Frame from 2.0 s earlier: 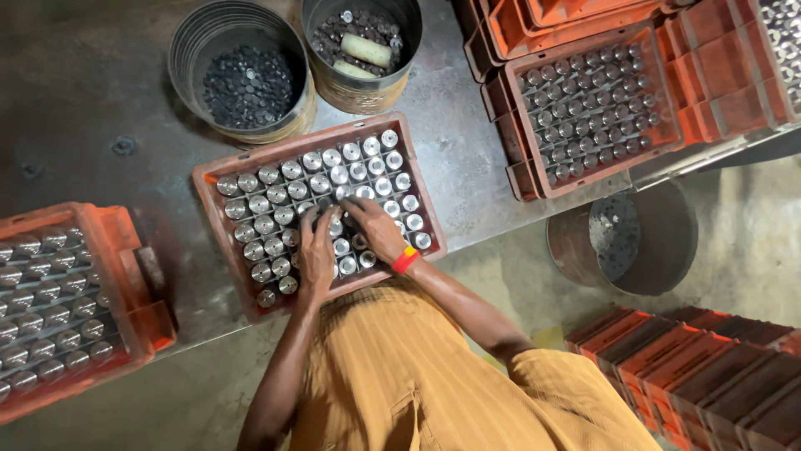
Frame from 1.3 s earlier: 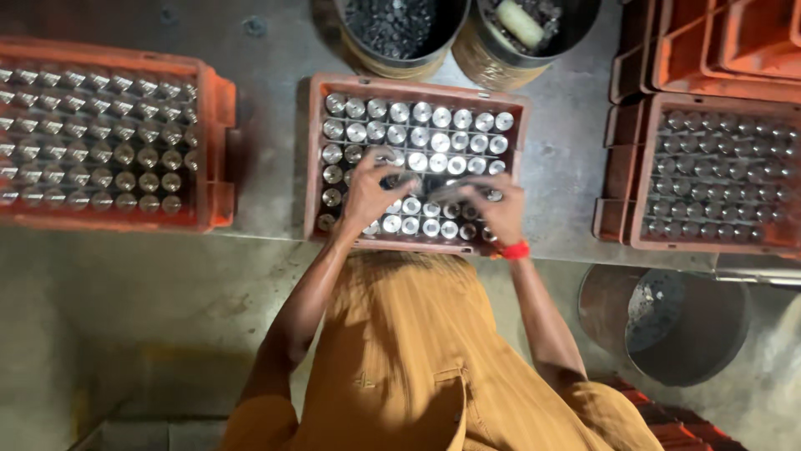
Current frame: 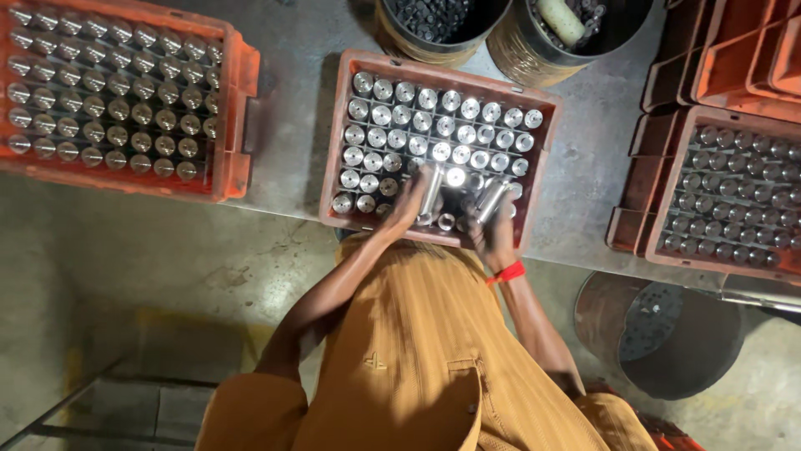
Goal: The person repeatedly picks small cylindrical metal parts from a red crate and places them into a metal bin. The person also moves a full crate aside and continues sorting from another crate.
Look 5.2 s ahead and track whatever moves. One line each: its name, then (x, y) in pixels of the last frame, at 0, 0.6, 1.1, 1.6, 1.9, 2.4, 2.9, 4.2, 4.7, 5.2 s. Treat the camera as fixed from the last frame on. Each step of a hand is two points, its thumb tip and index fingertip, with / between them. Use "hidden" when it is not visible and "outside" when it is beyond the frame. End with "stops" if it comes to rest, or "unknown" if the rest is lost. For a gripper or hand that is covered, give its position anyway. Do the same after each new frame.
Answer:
left hand: (424, 172)/(439, 179) (412, 218)/(433, 205) (436, 184)/(433, 179) (424, 215)/(430, 201) (476, 150)/(473, 133) (489, 117)/(480, 111) (469, 151)/(485, 128) (462, 181)/(468, 167) (471, 175)/(462, 165) (453, 203)/(473, 187)
right hand: (496, 195)/(491, 181) (446, 231)/(451, 215) (514, 206)/(514, 201) (468, 219)/(462, 209) (504, 143)/(510, 134) (568, 122)/(567, 112) (509, 163)/(514, 139) (504, 186)/(509, 176) (558, 185)/(550, 171) (495, 203)/(501, 187)

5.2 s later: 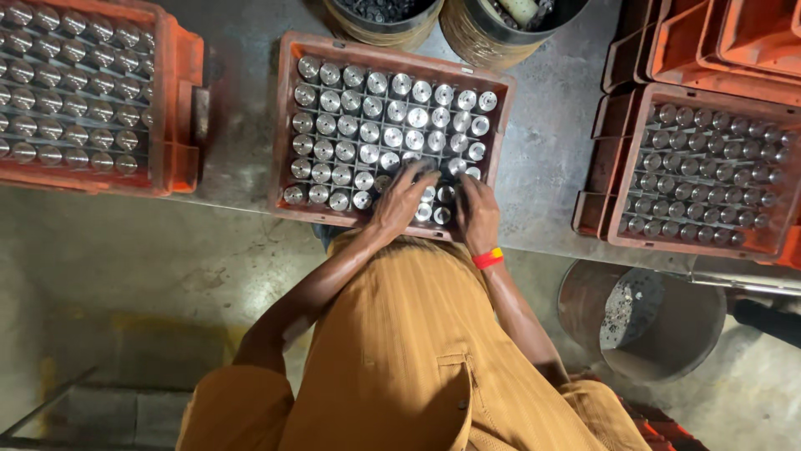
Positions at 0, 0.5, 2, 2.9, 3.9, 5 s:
left hand: (417, 192)/(435, 175) (431, 194)/(420, 184) (436, 191)/(433, 178) (467, 195)/(471, 191) (463, 162)/(466, 153) (480, 157)/(486, 138)
right hand: (457, 190)/(463, 174) (457, 204)/(463, 194) (495, 200)/(489, 201) (461, 228)/(456, 215) (476, 208)/(480, 196) (468, 206)/(474, 177)

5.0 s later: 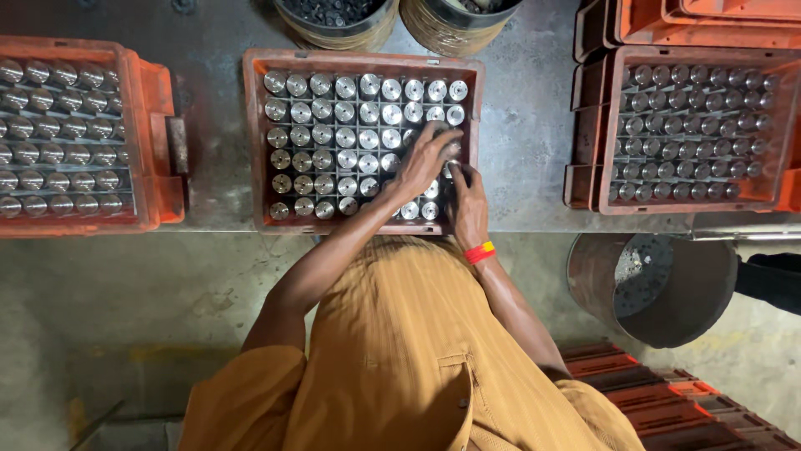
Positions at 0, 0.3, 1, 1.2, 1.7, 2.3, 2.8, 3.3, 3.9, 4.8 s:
pale plastic cylinder: (483, 4) (483, 4) (483, 4) (483, 4) (483, 4) outside outside outside stops
left hand: (459, 144)/(462, 124) (461, 118)/(448, 100) (453, 110)/(446, 96) (454, 123)/(455, 102) (288, 150)/(268, 130) (280, 128)/(242, 114) (287, 137)/(253, 127) (283, 135)/(252, 127) (281, 133)/(253, 128) outside
right hand: (455, 195)/(457, 165) (452, 181)/(461, 162) (473, 175)/(480, 161) (475, 174)/(484, 159) (444, 148)/(471, 110) outside outside (434, 28)/outside (440, 35)/(420, 6) outside

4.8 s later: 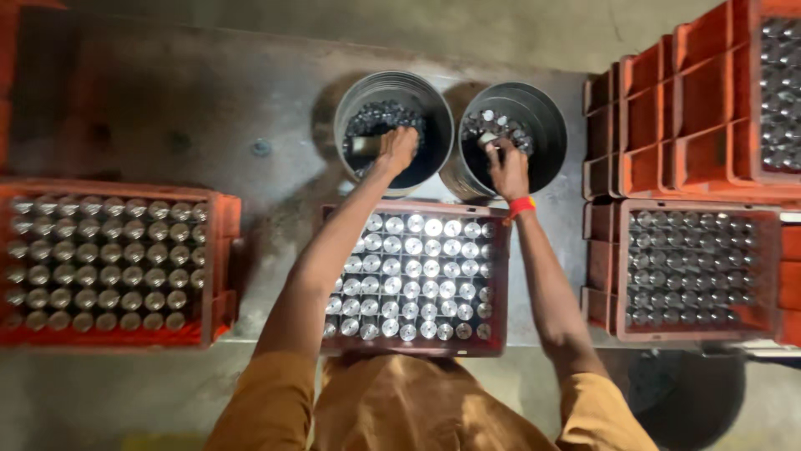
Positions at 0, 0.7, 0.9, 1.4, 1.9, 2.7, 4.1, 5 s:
faded red crate of metal cylinders: (696, 269) (696, 269) (696, 269) (696, 269) (696, 269) (696, 269) (694, 312) (754, 335)
handful of small dark discs: hidden hidden hidden (449, 298) (450, 319) (432, 304) (401, 277) (400, 262)
left hand: (418, 141)/(419, 137) (415, 137)/(407, 128) (384, 202)/(382, 193) (433, 281)/(448, 276) (447, 292)/(462, 290) (438, 300)/(442, 291) (402, 258)/(416, 260) (399, 242)/(410, 245)
right hand: (483, 134)/(489, 130) (499, 125)/(498, 131) (545, 106)/(523, 107) (461, 271)/(451, 273) (449, 325)/(449, 319) (597, 244)/(643, 242) (640, 329)/(628, 350) (609, 273)/(644, 262)

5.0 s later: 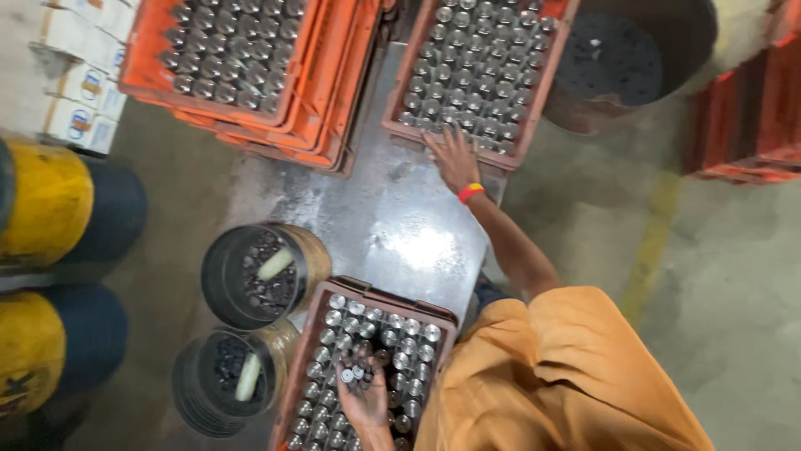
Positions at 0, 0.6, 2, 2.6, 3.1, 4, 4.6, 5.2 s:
faded red crate of metal cylinders: (481, 65) outside stops
handful of small dark discs: (358, 368) (365, 400) (390, 416) (394, 425) (410, 400) (410, 357) (405, 349) (404, 348)
left hand: (339, 365)/(344, 355) (346, 399)/(350, 387) (368, 414)/(375, 409) (404, 408)/(389, 406) (386, 400)/(395, 382) (385, 349)/(397, 353) (381, 343)/(393, 346) (380, 342)/(391, 346)
right hand: (425, 153)/(416, 122) (427, 91)/(413, 65) (386, 415)/(371, 412) (391, 430)/(373, 427) (403, 426)/(383, 420) (383, 205)/(373, 189) (410, 135)/(404, 120) (423, 160)/(416, 145)

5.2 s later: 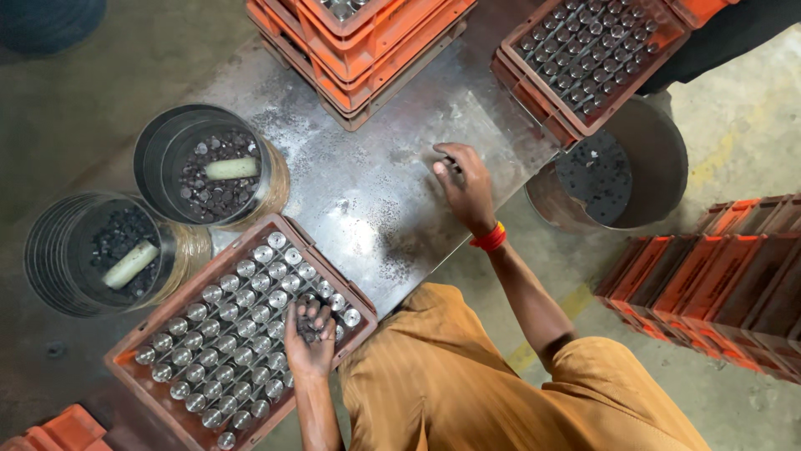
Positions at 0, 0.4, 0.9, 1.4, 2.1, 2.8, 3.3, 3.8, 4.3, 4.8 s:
orange crate of metal cylinders: (347, 10) (347, 10) (347, 10) (347, 10) (347, 10) outside outside outside outside outside
handful of small dark discs: (310, 322) (306, 321) (299, 321) (269, 340) (228, 252) outside outside outside outside outside
left hand: (291, 304)/(300, 314) (286, 303)/(295, 314) (278, 302)/(287, 311) (245, 313)/(260, 332) (193, 219)/(220, 242) outside outside outside/(281, 3) outside outside
right hand: (436, 165)/(438, 148) (426, 174)/(428, 156) (416, 184)/(418, 166) (398, 97)/(403, 79) (496, 8)/outside outside outside outside outside outside/(561, 11)

